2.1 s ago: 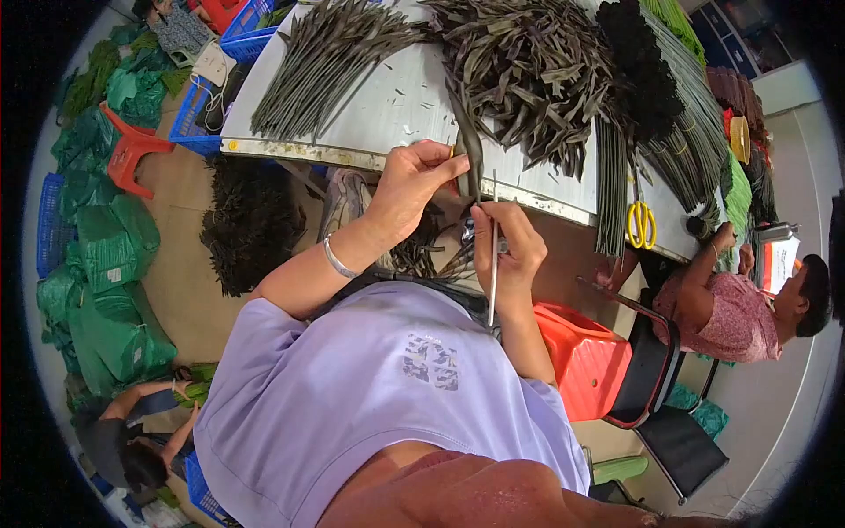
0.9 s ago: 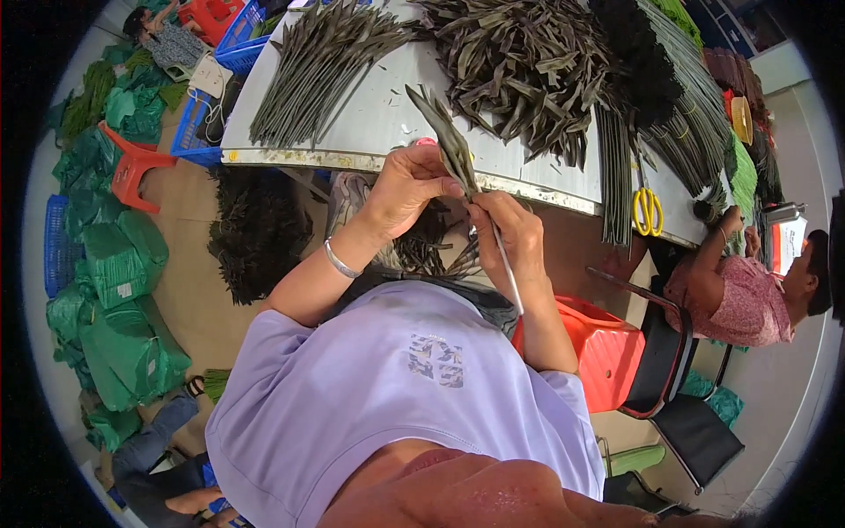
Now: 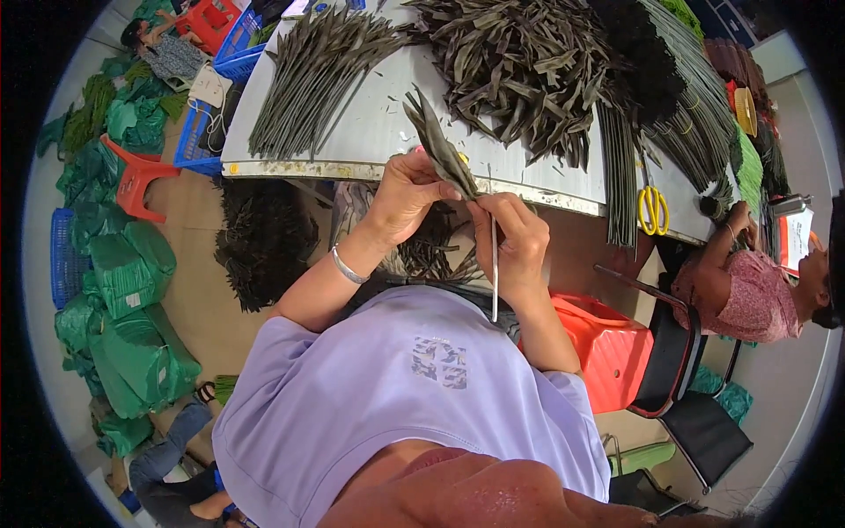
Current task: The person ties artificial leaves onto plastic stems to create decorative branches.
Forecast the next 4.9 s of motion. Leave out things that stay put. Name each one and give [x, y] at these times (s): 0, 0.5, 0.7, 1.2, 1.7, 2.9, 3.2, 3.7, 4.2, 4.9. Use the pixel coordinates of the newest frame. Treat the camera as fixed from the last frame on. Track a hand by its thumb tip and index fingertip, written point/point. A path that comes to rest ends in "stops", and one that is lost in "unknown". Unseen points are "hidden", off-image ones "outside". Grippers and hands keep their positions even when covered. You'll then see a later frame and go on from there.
dark leafy stem: [471, 197] [448, 190] [426, 189] [406, 183] [423, 198] [432, 188] [430, 182] [412, 178] [388, 190] [351, 203]
thin silver rod tool: [495, 257] [468, 251] [463, 246] [499, 191] [506, 243] [475, 260] [467, 252] [511, 263] [495, 255] [487, 260]
left hand: [458, 193]/[458, 161] [442, 193]/[443, 183] [418, 188]/[421, 186] [394, 170]/[404, 171] [409, 193]/[420, 180] [429, 188]/[437, 169] [445, 199]/[453, 184] [391, 168]/[411, 168] [356, 188]/[371, 185] [308, 209]/[323, 204]
right hand: [482, 205]/[484, 205] [456, 203]/[457, 202] [431, 200]/[434, 198] [458, 149]/[444, 175] [483, 203]/[455, 225] [459, 205]/[456, 203] [460, 202]/[454, 204] [469, 228]/[465, 227] [449, 220]/[450, 224] [434, 243]/[441, 244]

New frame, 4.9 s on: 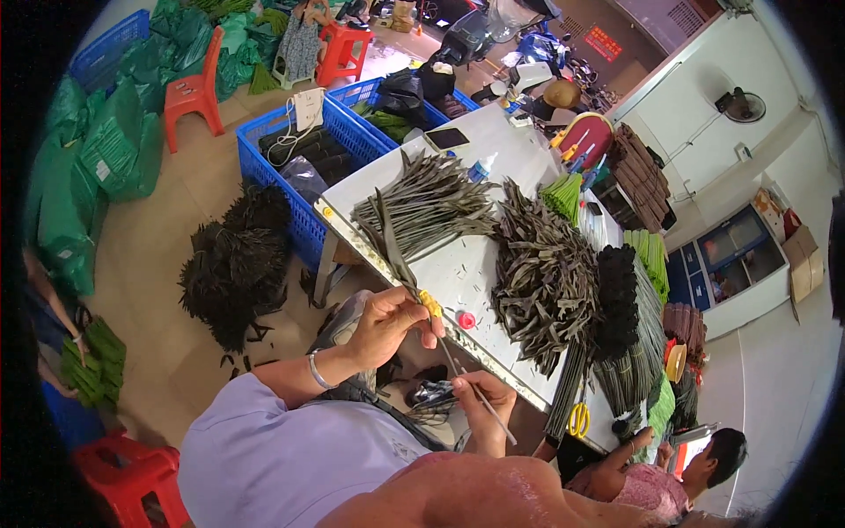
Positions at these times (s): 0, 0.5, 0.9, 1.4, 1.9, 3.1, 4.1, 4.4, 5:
dark leafy stem: [430, 321] [431, 314] [424, 321] [444, 269] [412, 173] hidden hidden hidden hidden
thin silver rod tool: [487, 405] [484, 411] [502, 419] [449, 399] [485, 407] [471, 389] hidden hidden [403, 417]
yellow-handled scissors: [581, 403] [581, 403] [581, 403] [581, 403] [581, 403] [581, 403] [557, 420] [497, 375] [469, 393]
left hand: [421, 307]/[432, 311] [425, 302]/[434, 308] [403, 309]/[401, 301] [443, 331]/[447, 323] [382, 178]/[387, 173] [489, 349]/[493, 362] [486, 404]/[487, 416] [471, 396]/[471, 402] [456, 395]/[455, 406]
right hand: [456, 379]/[457, 383] [455, 381]/[459, 385] [462, 393]/[465, 399] [442, 355]/[445, 358] [486, 370]/[478, 366] [537, 414]/[539, 405] [557, 426]/[542, 423] [483, 390]/[486, 386] [445, 411]/[461, 405]

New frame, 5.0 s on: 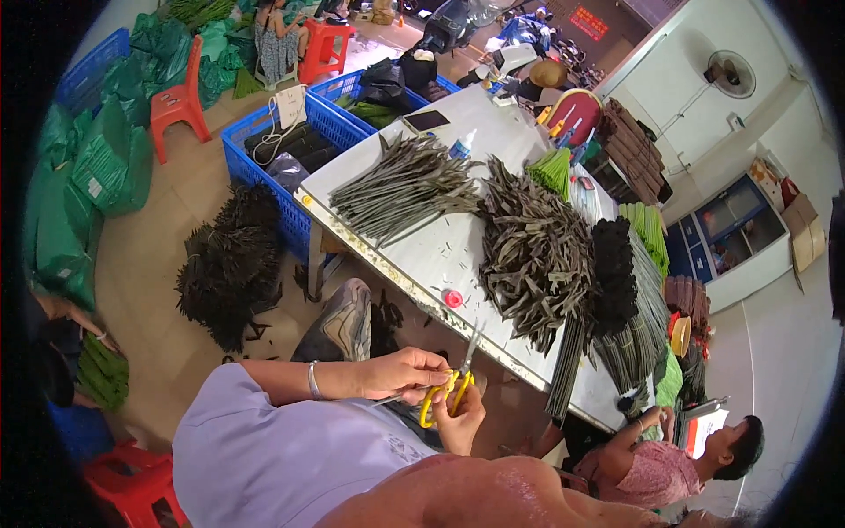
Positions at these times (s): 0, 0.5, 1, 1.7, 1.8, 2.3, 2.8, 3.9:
yellow-handled scissors: [463, 372] [458, 390] [492, 401] [449, 399] [447, 402] [448, 400] [456, 365] [455, 382]
left hand: [446, 372]/[446, 384] [436, 351]/[432, 364] [435, 381]/[426, 398] [437, 372]/[432, 387] [435, 374]/[429, 389] [434, 370]/[426, 385] [449, 346]/[445, 355] [442, 356]/[435, 372]
right hand: [439, 391]/[455, 384] [435, 415]/[467, 411] [459, 416]/[485, 420] [434, 426]/[464, 413] [433, 427]/[462, 413] [433, 421]/[461, 411] [436, 390]/[449, 381] [432, 434]/[471, 404]

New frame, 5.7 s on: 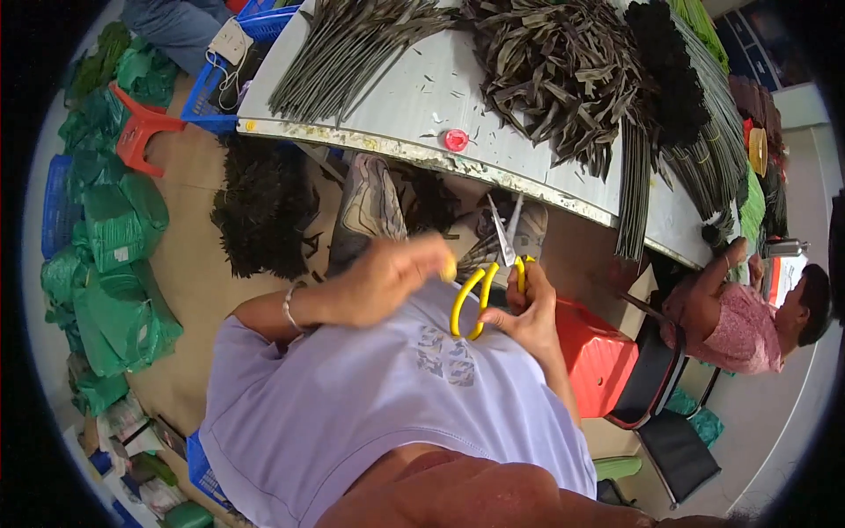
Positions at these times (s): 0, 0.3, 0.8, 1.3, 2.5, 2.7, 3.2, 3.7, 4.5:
yellow-handled scissors: [508, 256] [489, 248] [488, 259] [491, 258] [489, 232] [494, 235] [489, 237] [490, 256] [490, 249]
left hand: [447, 255]/[446, 264] [456, 222]/[454, 228] [455, 235]/[451, 252] [455, 234]/[450, 254] [458, 216]/[464, 231] [457, 228]/[458, 243] [454, 211]/[455, 226] [454, 233]/[451, 251] [453, 220]/[452, 233]
right hand: [475, 320]/[516, 284] [466, 322]/[510, 268] [462, 322]/[513, 277] [468, 319]/[515, 275] [471, 296]/[509, 263] [473, 293]/[512, 266] [468, 304]/[511, 270] [463, 320]/[514, 278] [466, 316]/[513, 278]

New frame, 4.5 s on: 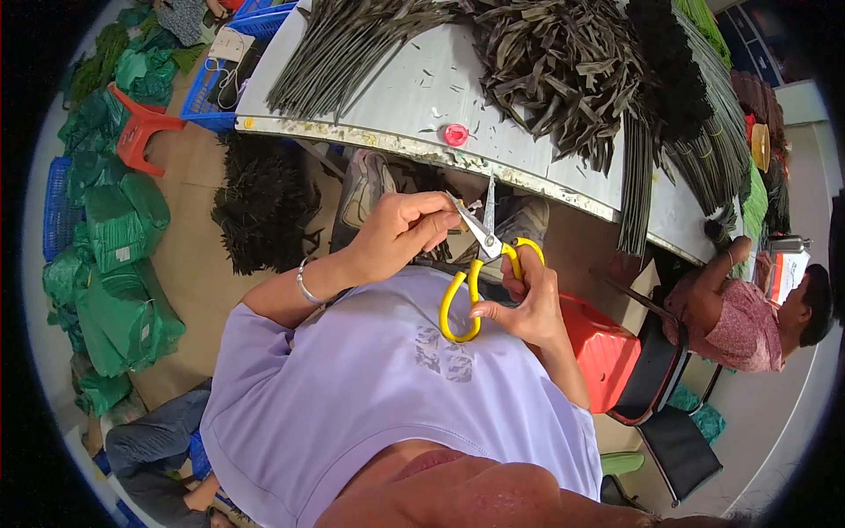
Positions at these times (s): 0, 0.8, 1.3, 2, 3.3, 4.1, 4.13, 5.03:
thin silver rod tool: hidden hidden hidden hidden hidden [466, 170] [466, 170] [455, 113]
yellow-handled scissors: [490, 247] [496, 246] [524, 247] [567, 235] [662, 206] stops
small stack of dark leaves: hidden hidden hidden hidden hidden [534, 115] [529, 116] [511, 70]
left hand: [452, 218]/[451, 232] [459, 214]/[455, 227] [449, 206]/[455, 216] [464, 212]/[464, 223] [444, 213]/[444, 224] [516, 95]/[538, 128] [521, 94]/[542, 128] [503, 65]/[505, 72]
right hand: [467, 314]/[513, 276] [469, 314]/[513, 273] [484, 303]/[527, 281] [526, 271]/[570, 262] [649, 157]/[660, 150] [589, 117]/[578, 102] [581, 117]/[567, 101] [521, 79]/[521, 75]

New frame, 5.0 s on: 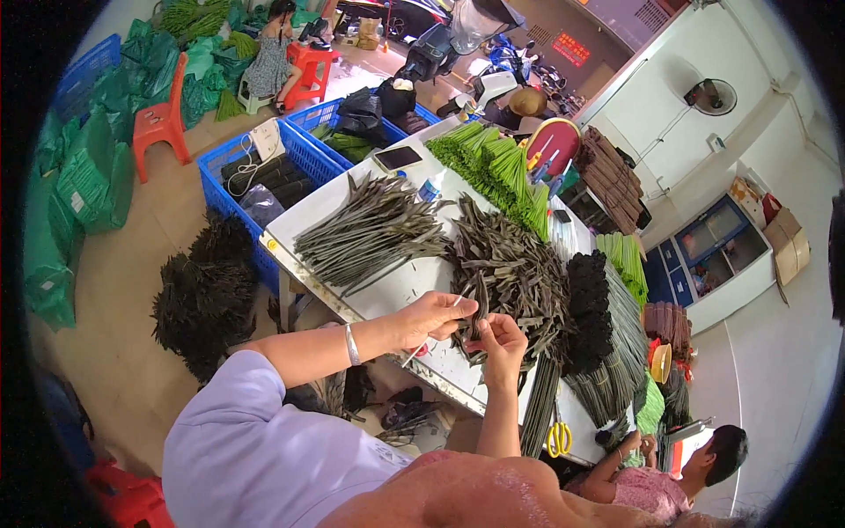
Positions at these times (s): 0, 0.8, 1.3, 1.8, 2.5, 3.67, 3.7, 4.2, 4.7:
thin silver rod tool: [430, 333] [431, 328] [436, 329] [433, 312] [435, 313] [432, 316] [432, 316] [430, 313] [418, 279]
left hand: [476, 311]/[474, 315] [468, 313]/[466, 313] [472, 309]/[470, 311] [469, 298]/[467, 298] [472, 301]/[470, 301] [466, 298]/[466, 299] [467, 298]/[466, 299] [465, 300]/[462, 300] [453, 289]/[448, 287]
right hand: [481, 321]/[481, 318] [478, 319]/[477, 322] [486, 317]/[483, 322] [482, 310]/[484, 312] [479, 308]/[481, 312] [479, 306]/[479, 310] [482, 306]/[481, 311] [471, 307]/[474, 313] [505, 302]/[501, 301]

